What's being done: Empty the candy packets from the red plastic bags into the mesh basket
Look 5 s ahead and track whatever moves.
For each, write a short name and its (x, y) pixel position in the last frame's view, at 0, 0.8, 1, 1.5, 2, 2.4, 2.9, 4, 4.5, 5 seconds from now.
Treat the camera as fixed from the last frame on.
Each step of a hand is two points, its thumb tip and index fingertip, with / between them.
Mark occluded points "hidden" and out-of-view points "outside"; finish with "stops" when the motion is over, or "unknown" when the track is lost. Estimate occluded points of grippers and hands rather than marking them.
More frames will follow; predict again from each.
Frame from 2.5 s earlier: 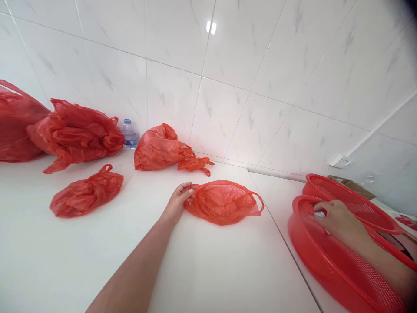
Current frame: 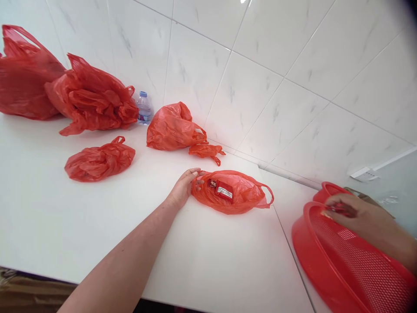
red plastic bag: (229, 192) (230, 192) (229, 191) (242, 177) (256, 181) (249, 181) (236, 191) (226, 196) (231, 198) (229, 199)
left hand: (198, 173)/(200, 171) (202, 177)/(194, 167) (205, 187)/(194, 169) (217, 128)/(211, 118) (257, 110)/(257, 92) (264, 117)/(271, 101) (210, 174)/(201, 155) (225, 175)/(224, 173) (235, 189)/(234, 170) (226, 183)/(231, 182)
right hand: (322, 209)/(326, 208) (259, 201)/(278, 194) (256, 203)/(267, 199) (298, 174)/(292, 175) (317, 184)/(309, 191) (290, 190)/(284, 188) (271, 203)/(264, 179) (240, 180)/(230, 176) (236, 179)/(235, 185) (249, 177)/(237, 181)

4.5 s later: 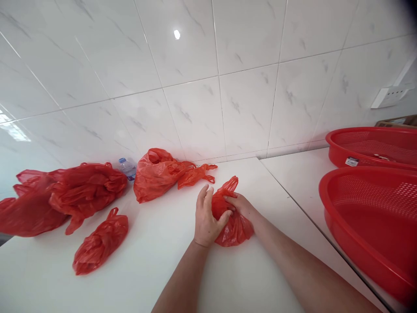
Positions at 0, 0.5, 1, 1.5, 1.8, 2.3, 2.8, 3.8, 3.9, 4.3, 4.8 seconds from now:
red plastic bag: (231, 219) (231, 220) (229, 223) (231, 222) (229, 217) (221, 208) (204, 202) (128, 217) stops
red plastic bag: (195, 175) (195, 175) (195, 175) (195, 175) (195, 175) (195, 175) (195, 175) (196, 175) (199, 176) (227, 189) (216, 195)
left hand: (226, 210)/(215, 190) (217, 206)/(222, 202) (214, 206)/(217, 210) (216, 207)/(220, 206) (206, 202)/(210, 203) (200, 199)/(190, 189) (191, 206)/(193, 195) (197, 195)/(195, 187) (199, 198)/(198, 190) (209, 205)/(210, 204) (189, 199)/(188, 199)
right hand: (224, 196)/(228, 203) (235, 188)/(226, 198) (227, 205)/(226, 198) (232, 201)/(226, 194) (241, 189)/(244, 185) (247, 182)/(247, 182) (236, 191)/(235, 193) (228, 200)/(226, 203) (228, 199)/(226, 201) (228, 195)/(232, 184) (240, 190)/(241, 187)

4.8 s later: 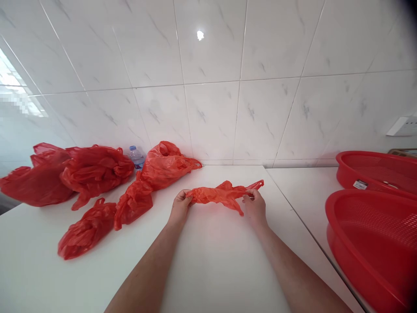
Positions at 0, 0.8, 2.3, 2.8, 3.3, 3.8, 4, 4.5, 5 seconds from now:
red plastic bag: (220, 195) (235, 202) (215, 194) (223, 192) (224, 202) (225, 212) (228, 217) (228, 218) (225, 216)
left hand: (195, 194)/(193, 194) (208, 217)/(220, 217) (186, 200)/(192, 193) (201, 197)/(201, 195) (186, 192)/(181, 186) (216, 218)/(219, 202) (216, 231)/(219, 202) (218, 233)/(217, 202) (214, 208)/(216, 202)
right hand: (245, 194)/(246, 191) (231, 201)/(239, 184) (244, 196)/(247, 190) (219, 208)/(209, 202) (233, 202)/(237, 195) (237, 198)/(239, 206) (241, 199)/(239, 203) (246, 201)/(240, 201) (249, 199)/(239, 198)

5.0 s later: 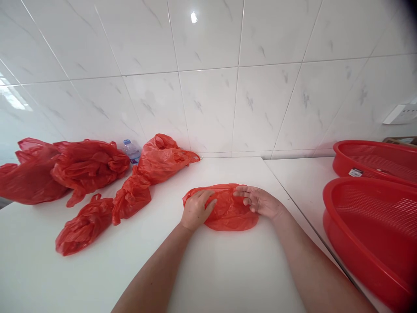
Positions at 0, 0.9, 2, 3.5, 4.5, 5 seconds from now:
red plastic bag: (225, 207) (222, 198) (185, 213) (226, 207) (229, 205) (229, 204)
left hand: (213, 200)/(215, 194) (228, 227)/(235, 212) (175, 216)/(150, 206) (173, 192)/(173, 189) (178, 193)/(181, 193) (178, 193)/(182, 193)
right hand: (248, 190)/(238, 189) (270, 176)/(263, 174) (261, 240)/(257, 236) (260, 179)/(256, 186) (254, 176)/(253, 182) unknown

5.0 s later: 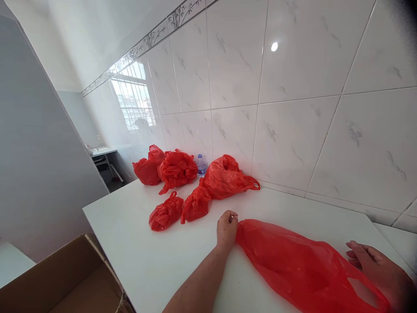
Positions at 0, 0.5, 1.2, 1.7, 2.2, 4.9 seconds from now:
red plastic bag: (300, 263) (303, 264) (289, 260) (282, 258) (281, 258) (291, 268)
left hand: (235, 217)/(238, 218) (235, 217)/(238, 218) (247, 220)/(243, 214) (250, 225)/(248, 225) (251, 226)/(247, 228) (250, 228)/(250, 234)

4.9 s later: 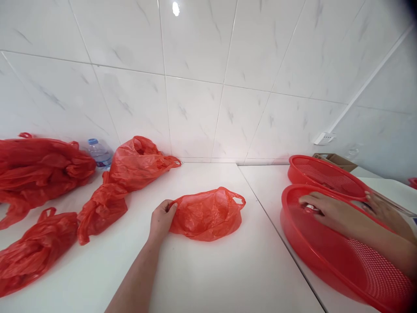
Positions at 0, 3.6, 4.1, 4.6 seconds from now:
bunch of red candy packets: (311, 209) (207, 211) stops

